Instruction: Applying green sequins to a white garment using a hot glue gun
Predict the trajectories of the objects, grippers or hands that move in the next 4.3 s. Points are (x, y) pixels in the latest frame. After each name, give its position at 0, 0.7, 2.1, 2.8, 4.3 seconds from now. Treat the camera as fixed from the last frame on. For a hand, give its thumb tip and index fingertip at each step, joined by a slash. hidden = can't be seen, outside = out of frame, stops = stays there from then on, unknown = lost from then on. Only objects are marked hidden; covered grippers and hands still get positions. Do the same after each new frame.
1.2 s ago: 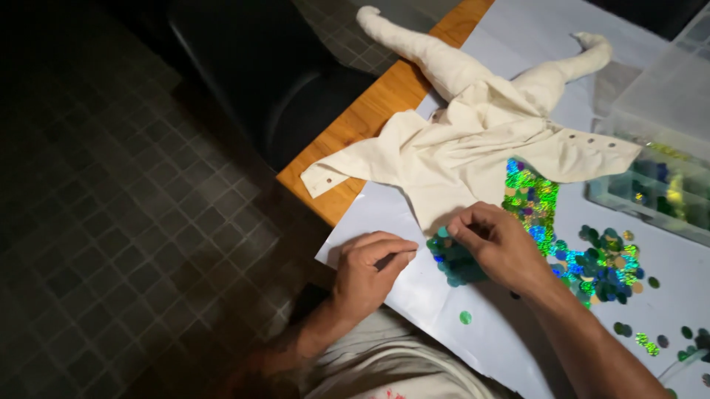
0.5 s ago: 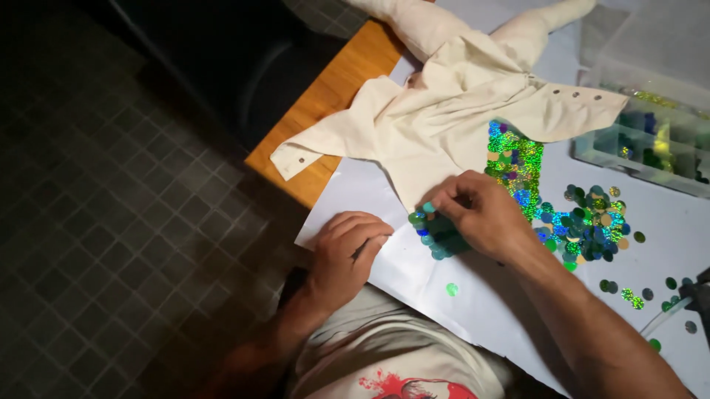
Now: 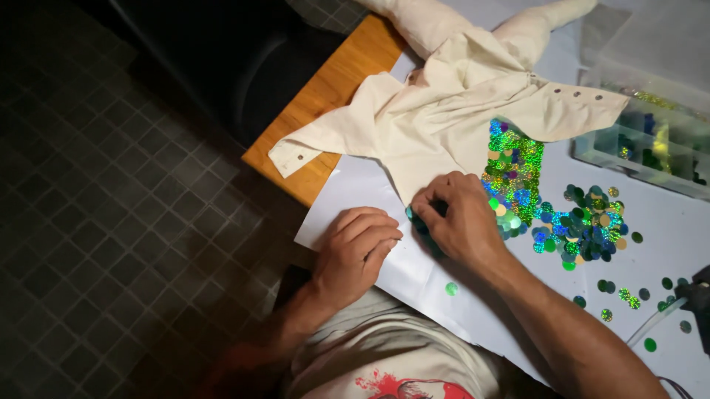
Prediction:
left hand: (395, 235)/(399, 236) (400, 237)/(403, 239) (406, 235)/(404, 237) (402, 234)/(401, 237) (420, 215)/(409, 200)
right hand: (412, 209)/(420, 208) (459, 200)/(469, 195) (427, 252)/(425, 243) (452, 220)/(450, 203) (540, 264)/(542, 261)

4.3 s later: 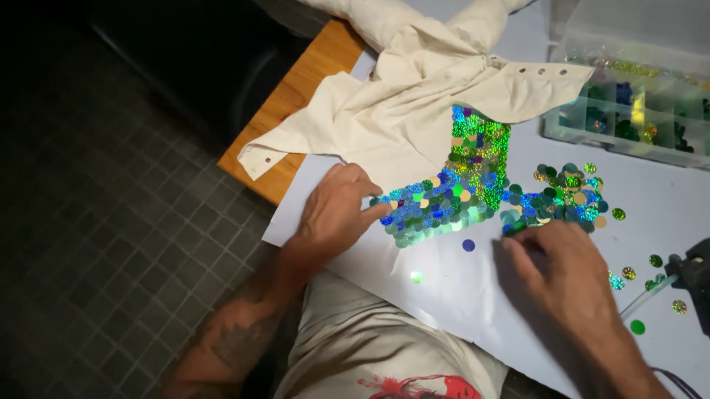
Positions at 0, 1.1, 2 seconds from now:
green round sequin: (515, 228) (394, 195) (395, 192)
left hand: (389, 207)/(378, 194) (379, 192)/(373, 199) (377, 187)/(374, 192)
right hand: (509, 248)/(515, 246) (399, 222)/(391, 203) (401, 219)/(393, 206)

